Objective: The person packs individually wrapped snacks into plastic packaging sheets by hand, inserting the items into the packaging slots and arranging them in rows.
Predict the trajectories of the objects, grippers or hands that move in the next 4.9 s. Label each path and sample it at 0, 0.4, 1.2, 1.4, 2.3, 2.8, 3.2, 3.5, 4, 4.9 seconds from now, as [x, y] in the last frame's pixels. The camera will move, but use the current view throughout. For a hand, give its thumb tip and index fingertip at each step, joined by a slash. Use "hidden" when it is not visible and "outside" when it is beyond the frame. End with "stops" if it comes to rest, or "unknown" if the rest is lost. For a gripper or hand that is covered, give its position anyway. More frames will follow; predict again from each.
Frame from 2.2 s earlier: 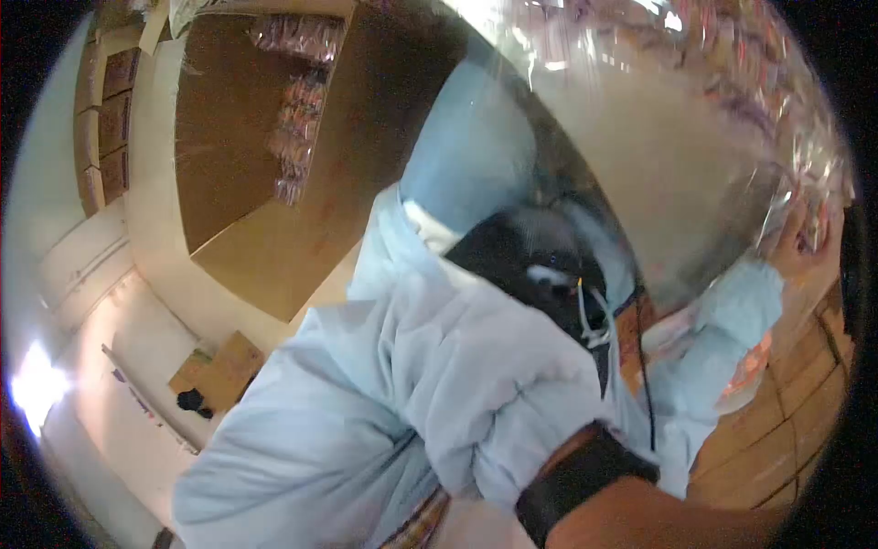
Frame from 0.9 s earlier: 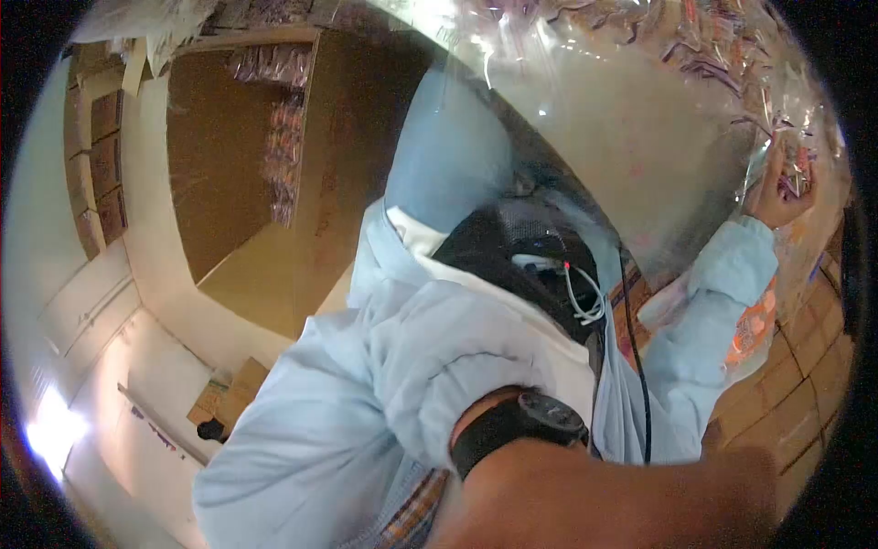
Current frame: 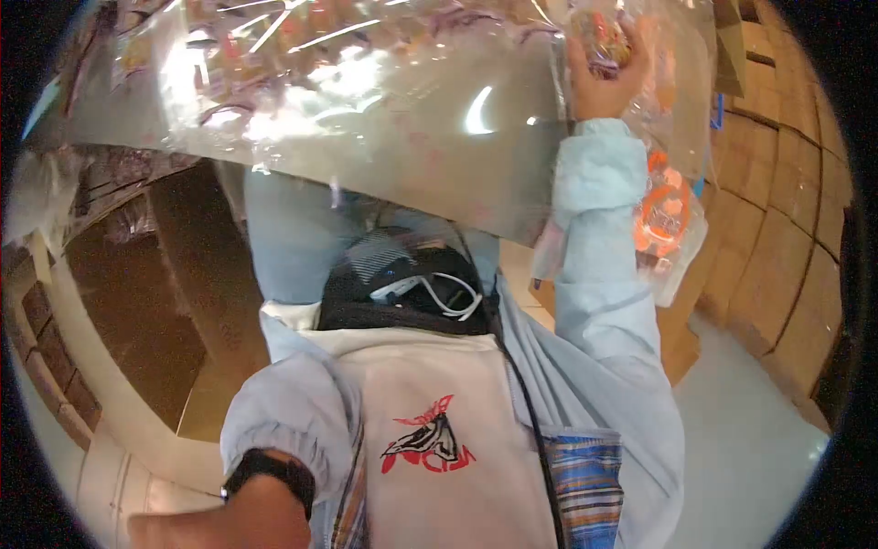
clear plastic packaging bag: [384, 96] [384, 96] [384, 96] [384, 96] [384, 96] [362, 41] [361, 38] [363, 37] [377, 33] [363, 48]
purple-edged wrapped cake: hidden hidden hidden hidden [496, 131] [245, 87] [231, 104] [247, 101] [247, 101] [398, 138]
purple-edged wrapped cake: [600, 40] [597, 33] [587, 14] [589, 19] [608, 72] [211, 53] [217, 61] [449, 19] [449, 6] [449, 6]

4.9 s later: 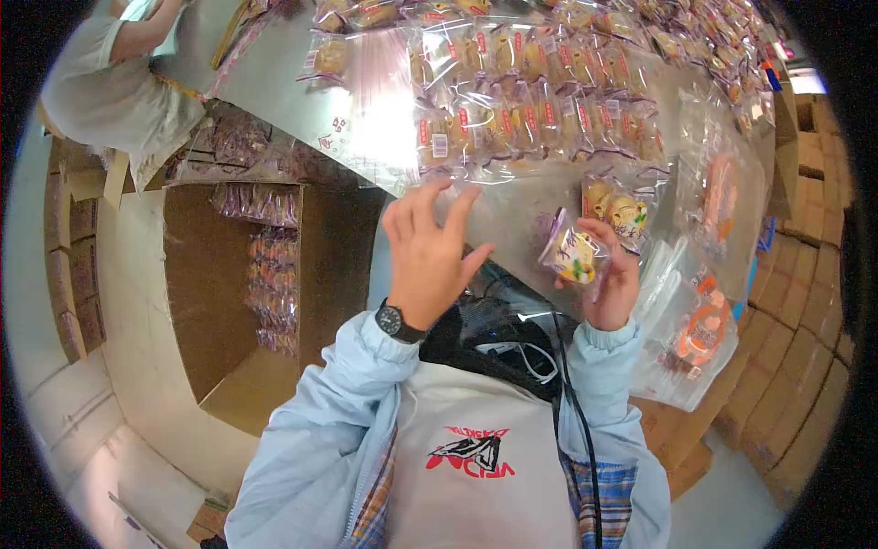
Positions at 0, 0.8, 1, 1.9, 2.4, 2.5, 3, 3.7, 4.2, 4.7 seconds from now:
clear plastic packaging bag: [535, 165] [535, 160] [533, 161] [533, 164] [533, 148] [534, 147] [532, 156] [535, 150] [532, 153] [528, 157]
purple-edged wrapped cake: [573, 254] [483, 205] [466, 210] [447, 212] [444, 214] [445, 212] [446, 223] [464, 221] [434, 215] [429, 213]
purple-edged wrapped cake: [598, 199] [598, 199] [598, 199] [597, 214] [524, 244] [532, 238] [532, 244] [512, 221] [489, 216] [469, 212]
left hand: [472, 238]/[470, 191] [458, 244]/[455, 236] [459, 252]/[457, 247] [470, 236]/[416, 190] [467, 237]/[410, 186] [469, 237]/[409, 188] [463, 233]/[425, 195] [450, 251]/[402, 197] [455, 246]/[410, 193] [443, 247]/[416, 210]
right hand: [612, 251]/[575, 223] [481, 252]/[489, 195] [472, 251]/[472, 193] [579, 236]/[587, 201] [545, 264]/[523, 248] [559, 246]/[544, 221] [531, 253]/[543, 216] [482, 252]/[479, 217] [507, 245]/[495, 198] [471, 240]/[476, 192]

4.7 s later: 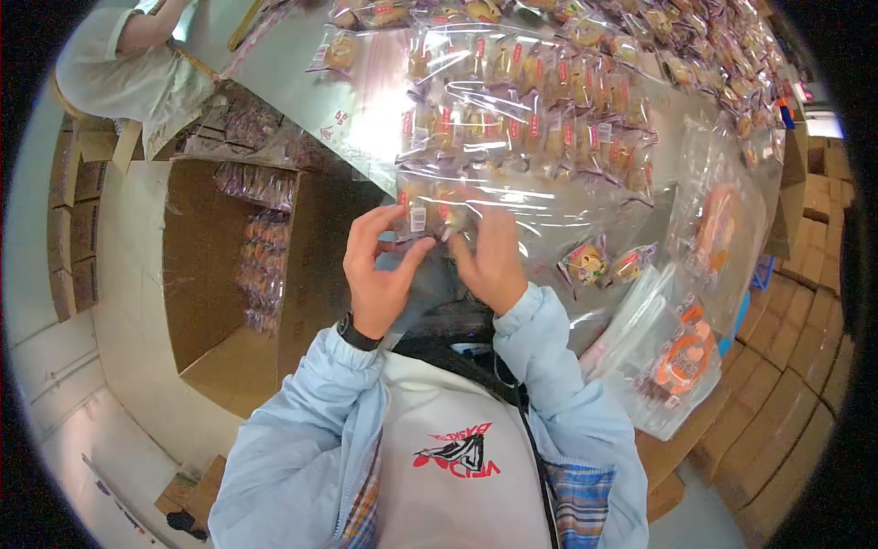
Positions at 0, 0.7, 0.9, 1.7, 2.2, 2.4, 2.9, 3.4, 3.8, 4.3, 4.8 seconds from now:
purple-edged wrapped cake: [413, 210] [408, 205] [408, 205] [408, 186] [409, 187] [404, 187] [403, 188] [408, 191] [405, 189] stops
purple-edged wrapped cake: [450, 213] [455, 202] [451, 205] [452, 188] [452, 192] [450, 186] [447, 185] [448, 194] [439, 191] stops
purple-edged wrapped cake: [586, 262] [586, 262] [586, 262] [586, 262] [574, 259] [576, 257] [502, 240] [498, 212] [478, 201] [472, 197] [467, 193]
left hand: [424, 245]/[401, 207] [410, 254]/[397, 252] [413, 248]/[398, 244] [435, 229]/[390, 172] [453, 226]/[381, 172] [445, 216]/[386, 171] [440, 214]/[389, 169] [444, 227]/[392, 167] [443, 221]/[395, 163] [433, 218]/[383, 163] [405, 217]/[385, 186]
right hand: [453, 242]/[461, 195] [438, 232]/[469, 201] [446, 233]/[467, 200] [496, 268]/[508, 220] [563, 275]/[576, 228] [552, 272]/[574, 236] [491, 270]/[516, 267] [486, 230]/[508, 198] [479, 228]/[496, 187] [471, 227]/[484, 186] [469, 223]/[481, 192]

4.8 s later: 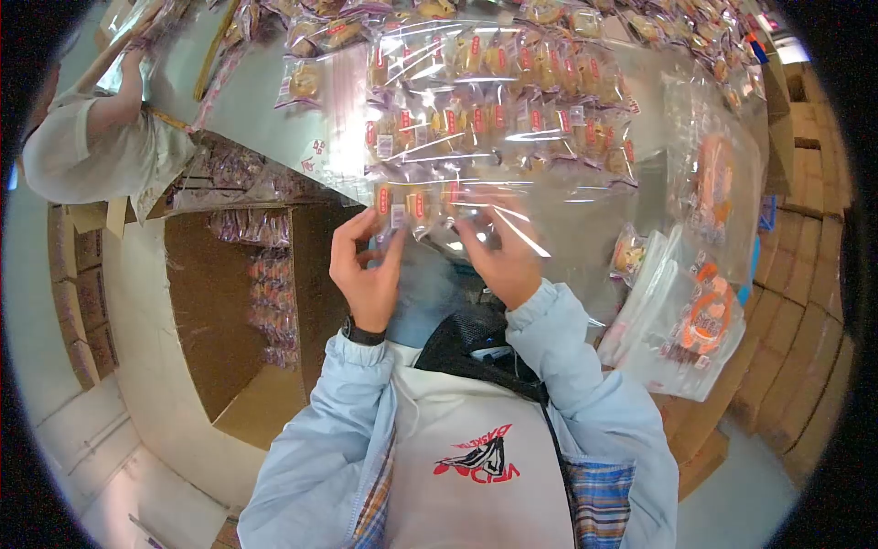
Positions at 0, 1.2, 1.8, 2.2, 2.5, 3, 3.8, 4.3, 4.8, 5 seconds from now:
clear plastic packaging bag: [501, 162] [500, 159] [497, 162] [495, 155] [493, 156] [488, 157] [487, 142] [515, 137] stops
purple-edged wrapped cake: [390, 206] [384, 209] [384, 209] [384, 209] [384, 209] [384, 209] [397, 201] [429, 184] [425, 198] [429, 179]
purple-edged wrapped cake: [420, 206] [420, 206] [420, 206] [420, 206] [420, 206] [420, 206] [420, 206] [459, 174] [464, 187] [464, 187]
purple-edged wrapped cake: [454, 200] [500, 184] stops
purple-edged wrapped cake: [628, 254] [607, 342] [512, 206] [506, 197] [507, 202] [525, 188] stops
purple-edged wrapped cake: hidden hidden hidden hidden hidden hidden outside [592, 8] [585, 5] [592, 5]
left hand: [399, 235]/[373, 208] [461, 258]/[453, 226] [465, 245]/[450, 212] [459, 246]/[449, 218] [451, 256]/[446, 229] [438, 296]/[437, 283] [452, 267]/[370, 146] [461, 203]/[397, 131] [442, 223]/[386, 172] [450, 208]/[393, 158]
right hand: [464, 229]/[469, 195] [601, 342]/[632, 290] [514, 236]/[550, 197] [498, 226]/[518, 183] [505, 235]/[519, 197] [514, 248]/[528, 208] [531, 8]/outside [578, 10]/outside [576, 21]/outside [587, 11]/outside

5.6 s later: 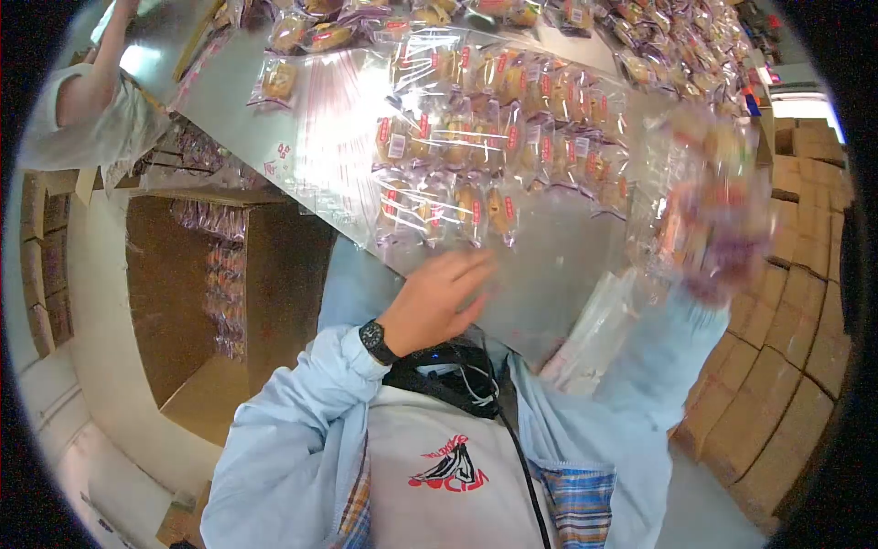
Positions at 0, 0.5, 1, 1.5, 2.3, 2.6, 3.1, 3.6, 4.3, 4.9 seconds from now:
clear plastic packaging bag: [498, 178] [509, 196] [517, 192] [513, 190] [498, 180] [500, 186] [501, 186] [504, 191] stops
purple-edged wrapped cake: hidden hidden [569, 276] [559, 287] [528, 268] [519, 269] [522, 272] [523, 270] [521, 272] [525, 259]
purple-edged wrapped cake: hidden [547, 332] [596, 241] stops
purple-edged wrapped cake: [713, 199] [530, 355] [556, 299] [567, 309] [562, 289] [551, 280] [560, 307] [657, 302] [630, 271] [630, 271]
purple-edged wrapped cake: hidden [530, 401] [546, 322] [553, 333] [523, 321] [526, 324] [524, 336] [625, 324] stops
left hand: [484, 299]/[497, 266] [489, 273]/[509, 240] [480, 267]/[492, 254] [496, 291]/[519, 272] [484, 271]/[512, 242] [487, 265]/[506, 240] [502, 297]/[511, 254] [507, 294]/[516, 250] [506, 293]/[504, 240] [495, 271]/[510, 246]
right hand: [745, 205]/[732, 171] [530, 428]/[544, 380] [540, 339]/[563, 286] [529, 314]/[578, 300] [534, 294]/[563, 274] [562, 293]/[547, 268] [561, 330]/[548, 274] [626, 308]/[654, 296] [523, 299]/[519, 282] [515, 287]/[532, 262]

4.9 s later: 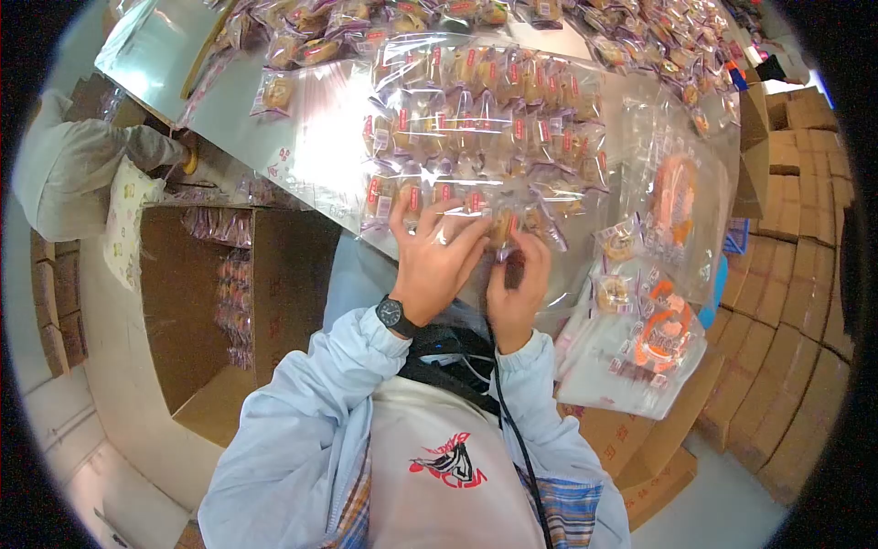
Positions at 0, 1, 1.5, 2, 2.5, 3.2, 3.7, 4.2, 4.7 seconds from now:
purple-edged wrapped cake: [503, 228] [508, 218] [509, 212] [503, 199] stops
purple-edged wrapped cake: [540, 224] [540, 238] [537, 244] [536, 230] [533, 223] [538, 231] [530, 205] stops
purple-edged wrapped cake: [557, 194] [557, 194] [557, 194] [557, 194] [546, 190] [570, 216] [561, 207] stops
left hand: [479, 246]/[489, 218] [492, 251]/[505, 220] [490, 258]/[501, 238] [513, 273]/[512, 254] [531, 254]/[537, 239] [514, 252]/[528, 235] [519, 242]/[539, 213] [398, 250]/[379, 228] [468, 285]/[481, 271]
right hand: [503, 263]/[514, 235] [545, 273]/[551, 249] [539, 271]/[549, 247] [560, 243]/[574, 205] [550, 219]/[554, 198] [552, 244]/[571, 219] [557, 231]/[570, 207] [536, 235]/[589, 212] [543, 304]/[557, 291]

